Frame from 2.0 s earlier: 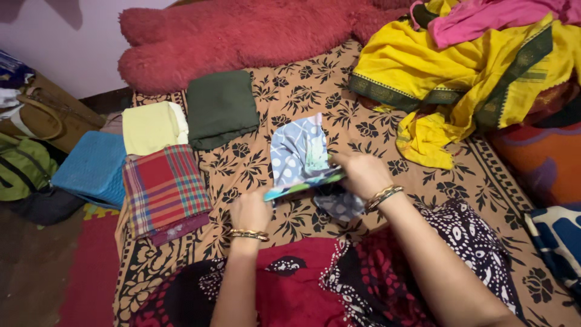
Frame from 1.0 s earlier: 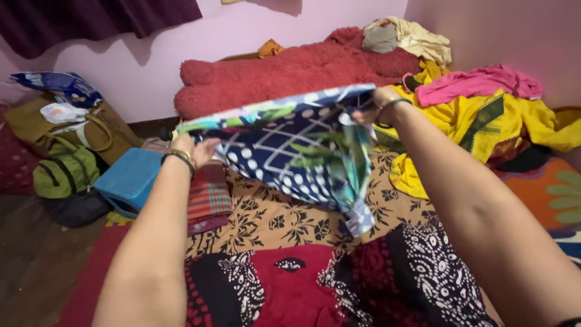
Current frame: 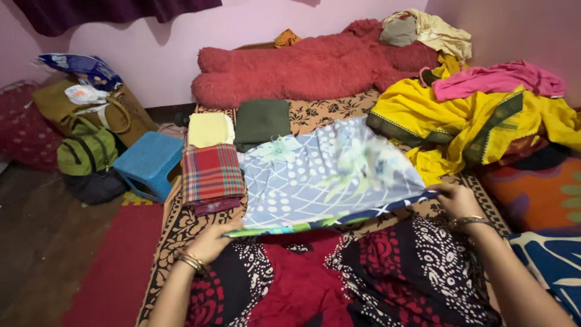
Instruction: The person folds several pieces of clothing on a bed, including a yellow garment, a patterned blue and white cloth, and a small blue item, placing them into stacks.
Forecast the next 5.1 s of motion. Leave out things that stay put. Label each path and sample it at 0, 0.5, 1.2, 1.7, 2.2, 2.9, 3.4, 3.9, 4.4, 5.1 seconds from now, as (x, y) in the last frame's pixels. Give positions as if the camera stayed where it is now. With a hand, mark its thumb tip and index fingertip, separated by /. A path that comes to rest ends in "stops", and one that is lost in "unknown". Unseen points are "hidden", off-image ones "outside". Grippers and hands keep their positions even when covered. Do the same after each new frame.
navy blue floral and polka-dot cloth: (327, 182) (339, 201) (315, 179) (321, 186) (323, 185) (321, 174) (323, 165) (330, 160) (344, 140) (346, 193)
left hand: (234, 237)/(243, 224) (240, 261)/(247, 253) (227, 173)/(229, 173) (258, 195)/(250, 198) (255, 229)/(245, 224) (223, 196)/(228, 198) (201, 175)/(205, 173) (195, 165)/(200, 164) (201, 146)/(203, 139) (242, 224)/(243, 221)
right hand: (438, 197)/(429, 189) (482, 213)/(478, 207) (390, 123)/(392, 120) (392, 162)/(394, 154) (408, 181)/(417, 176) (413, 171)/(416, 174) (455, 153)/(455, 154) (467, 143)/(467, 143) (479, 135)/(471, 128) (447, 203)/(457, 205)

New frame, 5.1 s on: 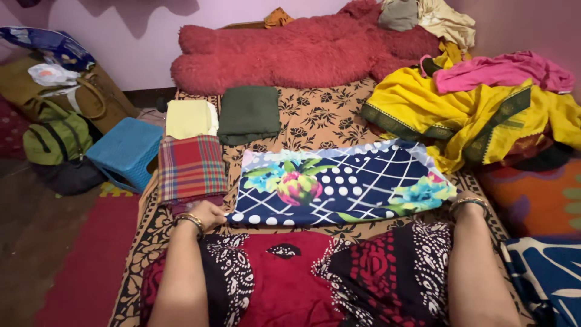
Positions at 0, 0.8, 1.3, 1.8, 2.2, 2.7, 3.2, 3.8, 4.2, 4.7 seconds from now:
navy blue floral and polka-dot cloth: (338, 188) (315, 193) (292, 185) (291, 194) (290, 190) (289, 195) (289, 193) (286, 188) (283, 184) (280, 175)
left hand: (226, 220)/(227, 217) (235, 216)/(228, 213) (246, 184)/(257, 199) (251, 211)/(249, 190) (246, 220)/(248, 204) (249, 212)/(249, 203) (238, 229)/(238, 228) (247, 214)/(248, 206) (244, 191)/(246, 186) (233, 180)/(236, 174)
right hand: (444, 200)/(454, 202) (388, 154)/(393, 156) (249, 207)/(254, 204) (242, 221)/(244, 216) (251, 218)/(254, 218) (239, 230)/(241, 228) (237, 231)/(238, 225) (250, 207)/(255, 202) (271, 209)/(276, 200) (316, 207)/(316, 198)

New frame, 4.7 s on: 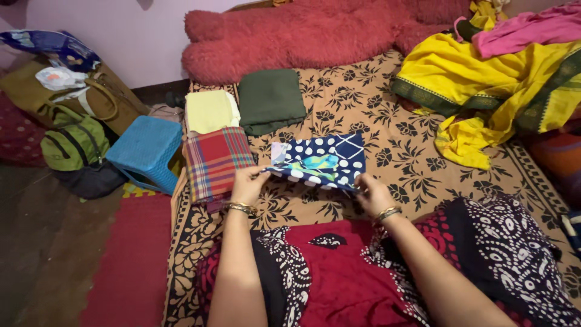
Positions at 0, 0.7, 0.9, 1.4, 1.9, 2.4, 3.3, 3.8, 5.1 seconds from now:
navy blue floral and polka-dot cloth: (318, 163) (317, 169) (322, 167) (334, 159) (338, 104) (370, 191) (355, 189) (348, 186) (349, 179)
left hand: (269, 173)/(271, 167) (254, 164)/(255, 157) (249, 164)/(252, 155) (251, 151)/(252, 142) (259, 100)/(261, 92) (310, 230)/(309, 223) (300, 188)/(301, 189) (293, 180)/(292, 181) (346, 210)/(321, 170)
right hand: (359, 193)/(358, 184) (384, 186)/(373, 181) (397, 175)/(396, 169) (431, 114)/(430, 111) (440, 59)/(441, 54) (460, 192)/(459, 188) (418, 159)/(418, 155) (397, 153)/(396, 150) (366, 171)/(369, 153)

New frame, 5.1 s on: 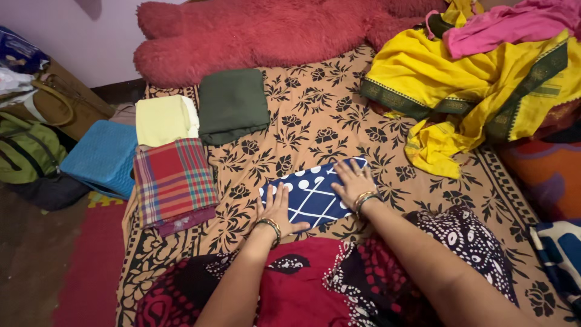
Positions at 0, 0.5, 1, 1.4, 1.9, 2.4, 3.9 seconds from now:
navy blue floral and polka-dot cloth: (313, 194) (323, 199) (326, 194) (322, 192) (321, 191) (323, 184) (315, 201)
left hand: (308, 230)/(283, 185) (311, 241)/(297, 193) (297, 238)/(285, 204) (300, 230)/(300, 226) (290, 219)/(290, 215) (266, 193)/(269, 185) (268, 194)/(257, 190)
right hand: (332, 185)/(336, 164) (363, 181)/(376, 167) (369, 190)/(383, 190) (374, 188)/(372, 187) (370, 189)/(364, 178) (374, 175)/(373, 167) (352, 169)/(361, 170)

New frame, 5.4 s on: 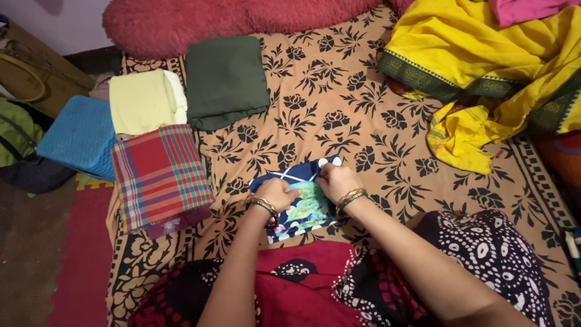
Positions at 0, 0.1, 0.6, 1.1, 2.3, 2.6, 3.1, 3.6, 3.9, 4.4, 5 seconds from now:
navy blue floral and polka-dot cloth: (302, 200) (302, 200) (304, 198) (303, 198) (309, 195) (309, 195) (310, 190) (323, 186) (340, 189) (351, 180) (352, 179)
left hand: (301, 192)/(287, 204) (303, 192)/(288, 204) (301, 194)/(287, 201) (290, 193)/(274, 195) (268, 178)/(257, 174) (268, 177)/(258, 177) (268, 174)/(261, 173) (314, 147)/(306, 141) (341, 145)/(337, 140) (341, 152)/(336, 131) (333, 158)/(318, 157)
right hand: (319, 180)/(323, 175) (317, 183)/(322, 177) (333, 197)/(340, 191) (328, 203)/(332, 201) (271, 237)/(272, 217) (270, 244)/(275, 219) (287, 220)/(283, 206) (336, 199)/(339, 186) (357, 192)/(365, 183) (369, 187)/(380, 181) (372, 201)/(389, 206)

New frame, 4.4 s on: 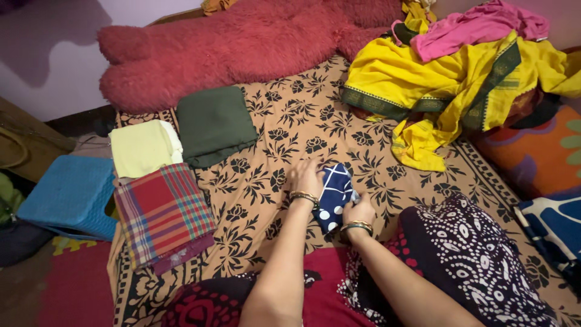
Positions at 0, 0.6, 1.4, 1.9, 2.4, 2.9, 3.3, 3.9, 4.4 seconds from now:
navy blue floral and polka-dot cloth: (334, 196) (335, 197) (323, 199) (322, 199) (318, 200) (315, 200) (316, 199) (314, 205) (312, 205)
left hand: (322, 172)/(315, 156) (316, 180)/(302, 182) (309, 192)/(291, 189) (302, 184)/(294, 182) (298, 200)/(303, 182) (296, 194)/(295, 185) (293, 194)/(293, 191) (293, 194)/(282, 179) (307, 221)/(307, 188)
right hand: (351, 201)/(359, 194) (356, 214)/(371, 217) (341, 205)/(346, 207) (341, 205)/(351, 198) (331, 212)/(339, 197) (336, 203)/(343, 196) (339, 197)/(341, 197) (347, 195)/(356, 185) (310, 217)/(314, 192)

